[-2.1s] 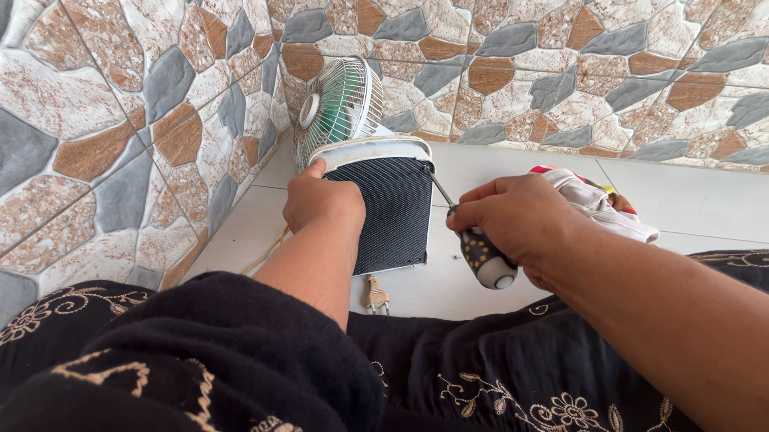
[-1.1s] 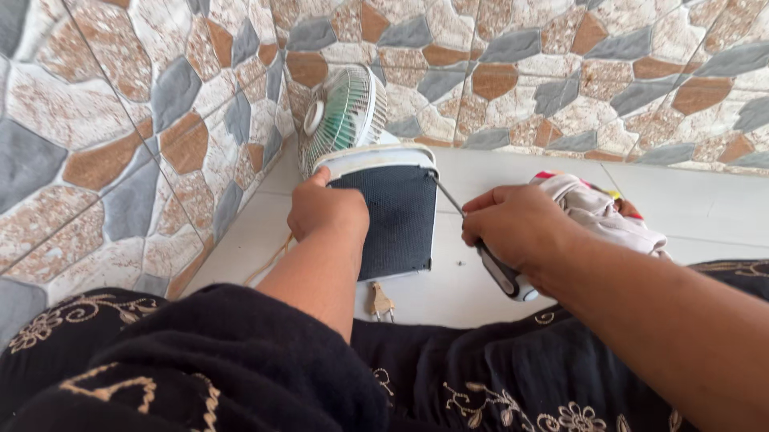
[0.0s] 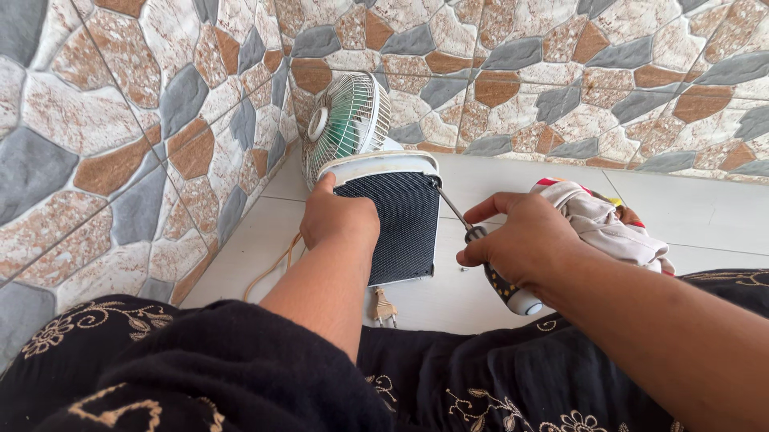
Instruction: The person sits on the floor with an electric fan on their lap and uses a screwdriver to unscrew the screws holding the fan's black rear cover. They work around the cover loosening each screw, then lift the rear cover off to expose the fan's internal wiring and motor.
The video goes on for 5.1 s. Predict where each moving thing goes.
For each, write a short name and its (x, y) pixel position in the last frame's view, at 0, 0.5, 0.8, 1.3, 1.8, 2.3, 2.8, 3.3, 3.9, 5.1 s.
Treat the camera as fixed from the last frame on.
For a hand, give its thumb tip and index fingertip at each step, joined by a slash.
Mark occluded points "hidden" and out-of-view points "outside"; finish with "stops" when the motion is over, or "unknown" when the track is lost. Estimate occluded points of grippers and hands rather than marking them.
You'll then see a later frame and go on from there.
white table fan with green blades and black base cover: (376, 176) (375, 175) (375, 175) (372, 161) (370, 157) (369, 156) (369, 155) (369, 156) (369, 156) (368, 163)
screwdriver with black and grey handle: (488, 258) (489, 249) (485, 246) (456, 224) (454, 216) (451, 219) (448, 219) (445, 218) (445, 215) (416, 239)
left hand: (359, 213)/(323, 175) (380, 205)/(372, 211) (419, 196)/(422, 204) (417, 181)/(422, 187) (416, 180)/(421, 186) (415, 181)/(421, 186) (418, 185)/(423, 189) (412, 187)/(418, 190) (411, 186)/(417, 188) (395, 190)/(398, 194)
right hand: (456, 259)/(466, 227) (478, 221)/(474, 219) (467, 209)/(469, 216) (440, 186)/(444, 196) (441, 178)/(442, 186) (435, 178)/(435, 187) (439, 178)/(437, 187) (436, 178)/(435, 187) (436, 177)/(438, 187) (400, 191)/(395, 201)

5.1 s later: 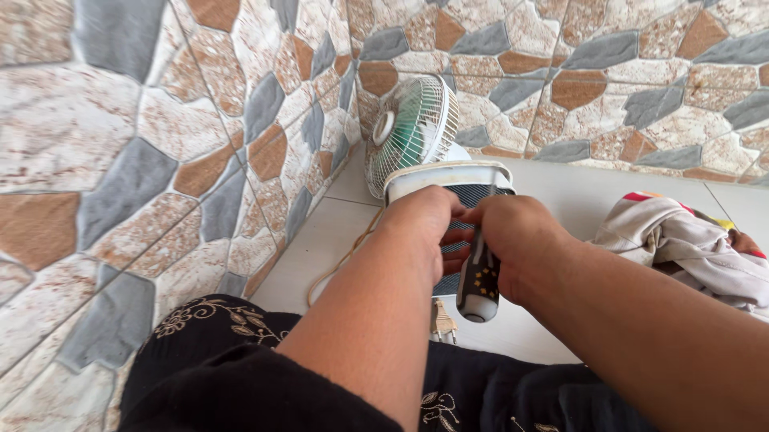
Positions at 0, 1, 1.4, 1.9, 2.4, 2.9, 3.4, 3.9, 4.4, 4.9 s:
screwdriver with black and grey handle: (483, 262) (446, 286) (446, 284) (447, 283) (442, 282) (444, 282) (448, 279) (453, 281) (456, 284) (443, 275)
left hand: (463, 207)/(465, 211) (402, 181)/(386, 163) (403, 195)/(402, 165) (404, 195)/(401, 165) stops
right hand: (468, 209)/(462, 219) (415, 252)/(414, 263) (414, 248)/(418, 260) (414, 246)/(419, 267) (412, 247)/(413, 266) (415, 248)/(413, 263) (416, 249)/(415, 262) (422, 256)/(422, 265) (422, 256)/(423, 266) (419, 230)/(423, 245)

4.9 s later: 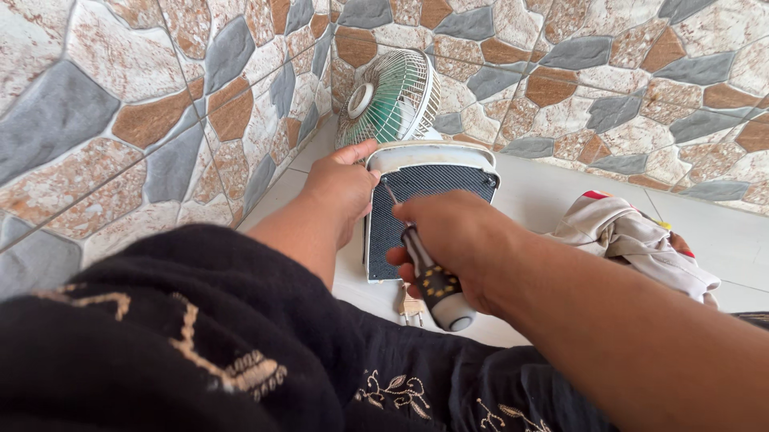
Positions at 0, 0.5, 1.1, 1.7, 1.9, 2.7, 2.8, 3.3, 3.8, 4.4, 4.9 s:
white table fan with green blades and black base cover: (416, 166) (415, 169) (414, 166) (416, 167) (416, 166) (415, 167) (418, 166) (448, 158) stops
screwdriver with black and grey handle: (421, 258) (400, 262) (413, 253) (430, 255) (428, 252) (433, 229) (430, 218) (525, 207) (521, 209) (517, 218) (523, 221)
left hand: (377, 175)/(374, 143) (383, 193)/(371, 169) (370, 193)/(375, 171) (367, 196)/(377, 171) (366, 195)/(377, 170) (375, 202)/(376, 164) (384, 203)/(374, 150) (446, 194)/(445, 149) (440, 199)/(447, 148) (430, 206)/(443, 152) (432, 203)/(445, 152)
right hand: (401, 210)/(400, 226) (375, 238)/(390, 227) (405, 226)/(400, 244) (427, 226)/(420, 248) (430, 227)/(423, 250) (432, 207)/(438, 222) (439, 219)/(455, 227) (529, 230)/(543, 210) (538, 219)/(552, 214) (534, 231)/(552, 222) (537, 252)/(552, 223)

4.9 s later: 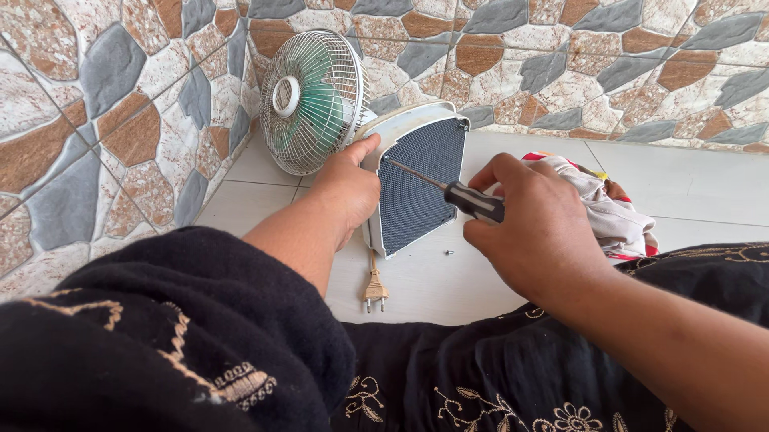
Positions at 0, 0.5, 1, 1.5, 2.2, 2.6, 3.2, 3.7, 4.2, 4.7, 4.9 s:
screwdriver with black and grey handle: (454, 194) (455, 186) (456, 188) (456, 192) (458, 192) (462, 188) (470, 175) (470, 176) (464, 181) stops
right hand: (472, 224)/(482, 192) (476, 213)/(480, 184) (478, 201)/(484, 182) (469, 215)/(480, 186) (474, 219)/(479, 182) (483, 210)/(488, 185) (487, 198)/(483, 165) (489, 200)/(486, 165) (482, 203)/(491, 172) (486, 210)/(484, 175) (487, 211)/(480, 178)

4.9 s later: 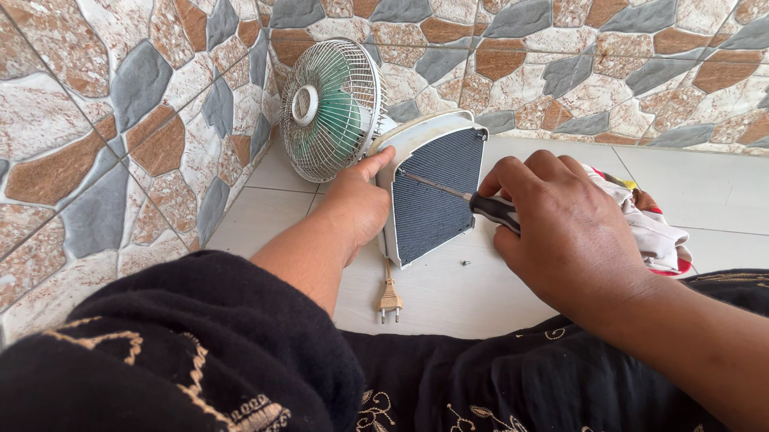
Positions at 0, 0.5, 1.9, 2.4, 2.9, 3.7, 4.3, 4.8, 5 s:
white table fan with green blades and black base cover: (392, 148) (391, 148) (395, 145) (396, 154) (397, 159) (395, 137) (407, 146) (409, 142) (409, 139)
screwdriver with black and grey handle: (477, 203) (485, 206) (511, 245) (511, 225) (488, 200) (478, 182) (464, 250) (469, 237) (464, 235)
left hand: (381, 204)/(392, 148) (385, 205)/(390, 149) (401, 205)/(352, 159) (403, 232)/(363, 205) (406, 248)/(380, 225) (395, 207)/(361, 180) (373, 185)/(357, 139) (379, 168)/(348, 142) (372, 170)/(339, 147)
right hand: (502, 229)/(495, 195) (508, 234)/(501, 195) (514, 251)/(518, 271) (500, 228)/(504, 237) (469, 208)/(472, 202) (457, 194)/(462, 194) (441, 231)/(447, 236) (450, 201)/(456, 220) (445, 196)/(449, 216)

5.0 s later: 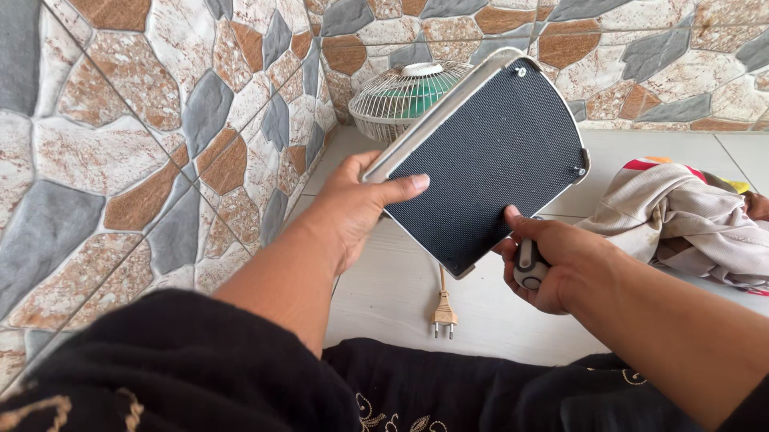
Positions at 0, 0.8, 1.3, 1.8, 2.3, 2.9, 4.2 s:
white table fan with green blades and black base cover: (465, 151) (453, 145) (448, 139) (456, 117) (446, 95) (443, 92) (441, 87)
screwdriver with black and grey handle: (529, 254) (510, 244) (525, 252) (540, 246) (560, 241) (582, 208) (527, 175)
left hand: (425, 190)/(391, 162) (399, 198)/(384, 183) (391, 172)/(386, 166) (394, 134)/(383, 142) (382, 120)/(382, 128) (375, 124)/(391, 130) (374, 123)/(384, 133)
right hand: (507, 210)/(512, 233) (487, 199)/(490, 227) (509, 215)/(504, 235) (520, 206)/(512, 234) (525, 208)/(531, 245) (534, 203)/(569, 234) (541, 207)/(554, 173)

